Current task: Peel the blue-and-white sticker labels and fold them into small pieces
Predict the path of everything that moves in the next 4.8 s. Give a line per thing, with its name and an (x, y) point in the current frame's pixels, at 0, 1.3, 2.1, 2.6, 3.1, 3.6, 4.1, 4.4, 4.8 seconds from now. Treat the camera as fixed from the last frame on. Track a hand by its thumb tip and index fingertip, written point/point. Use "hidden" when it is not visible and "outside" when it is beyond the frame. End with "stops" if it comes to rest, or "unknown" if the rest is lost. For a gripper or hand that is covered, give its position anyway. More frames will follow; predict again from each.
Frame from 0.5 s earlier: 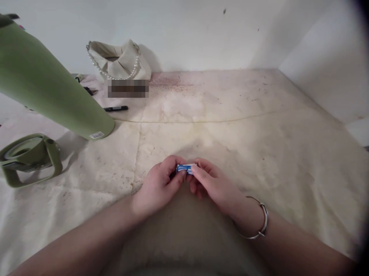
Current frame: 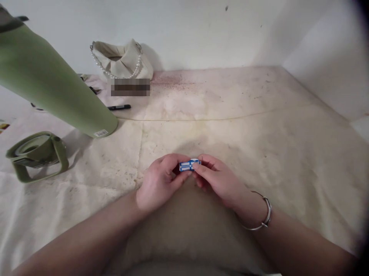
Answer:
left hand: (187, 171)/(189, 162) (185, 165)/(183, 165) (186, 164)/(189, 162) (185, 162)/(187, 162) (187, 168)/(185, 162) (180, 165)/(180, 164) stops
right hand: (191, 163)/(196, 172) (191, 164)/(191, 165) (189, 175)/(190, 162) (191, 165)/(192, 161) (190, 166)/(190, 159) (198, 161)/(195, 157) (199, 167)/(192, 156) (194, 176)/(188, 160) (190, 176)/(187, 159)

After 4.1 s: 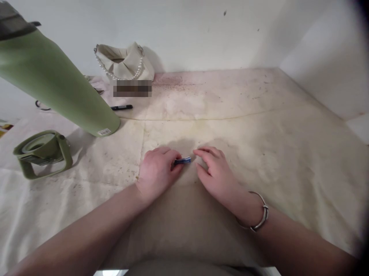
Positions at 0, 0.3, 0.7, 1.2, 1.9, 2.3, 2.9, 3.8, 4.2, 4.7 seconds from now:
stack of blue-and-white sticker labels: (183, 161) (183, 160) (183, 160) (191, 166) (189, 163) (189, 163) (189, 163) (193, 163) (187, 159) (189, 161)
left hand: (182, 163)/(179, 162) (181, 163)/(181, 161) (180, 163)/(180, 163) (184, 168)/(187, 169) (186, 163)/(185, 164) (187, 163)/(185, 164) (186, 160)/(183, 165) (184, 169)/(190, 165) (187, 164)/(187, 159) (187, 162)/(183, 171)
right hand: (199, 164)/(192, 154) (195, 173)/(189, 158) (191, 173)/(188, 157) (196, 158)/(195, 178) (190, 167)/(193, 170) (192, 164)/(196, 171) (190, 169)/(186, 157) (197, 157)/(195, 171) (193, 161)/(197, 169) (190, 166)/(195, 170)

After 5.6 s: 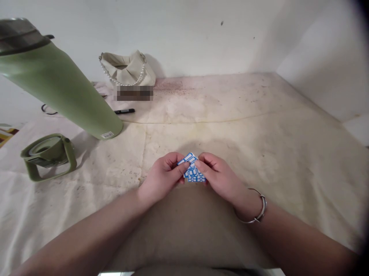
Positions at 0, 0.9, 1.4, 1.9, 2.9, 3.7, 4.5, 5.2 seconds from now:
stack of blue-and-white sticker labels: (193, 168) (189, 163) (191, 164) (190, 159) (208, 179) (208, 179) (208, 174) (179, 148)
left hand: (190, 163)/(188, 168) (186, 156)/(185, 165) (190, 158)/(186, 167) (192, 154)/(190, 169) (172, 147)/(176, 146) (184, 152)/(184, 155) (213, 217)/(218, 179) (182, 158)/(175, 138)
right hand: (193, 164)/(198, 171) (191, 166)/(194, 168) (190, 164)/(190, 165) (188, 161)/(188, 160) (211, 141)/(207, 150) (219, 143)/(214, 139) (223, 139)/(218, 138) (219, 142)/(214, 140)

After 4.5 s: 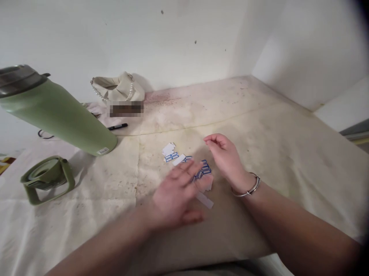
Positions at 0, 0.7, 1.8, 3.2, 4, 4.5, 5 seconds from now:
stack of blue-and-white sticker labels: (199, 175) (172, 155) (182, 170) stops
left hand: (205, 214)/(207, 178) (175, 164)/(167, 146) (184, 170)/(181, 154) (181, 165)/(177, 168) (170, 167)/(173, 162) (178, 167)/(181, 163) (172, 159)/(171, 162)
right hand: (208, 141)/(204, 141) (206, 144)/(201, 143) (186, 167)/(181, 165) (193, 155)/(192, 157) (196, 152)/(194, 154) (186, 167)/(189, 169) (199, 152)/(198, 152)

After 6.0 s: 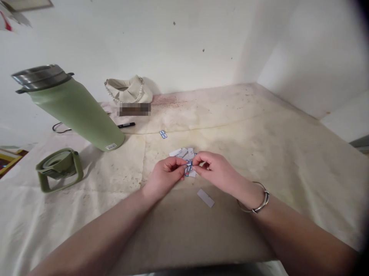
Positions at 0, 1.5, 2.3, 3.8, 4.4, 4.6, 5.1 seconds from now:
left hand: (189, 167)/(188, 168) (189, 167)/(185, 167) (188, 166)/(186, 166) (181, 160)/(178, 162) (190, 168)/(187, 170) stops
right hand: (194, 167)/(194, 169) (191, 169)/(191, 163) (193, 164)/(193, 168) (206, 157)/(207, 158) (193, 168)/(195, 173) (193, 169)/(197, 171) (193, 168)/(195, 163)

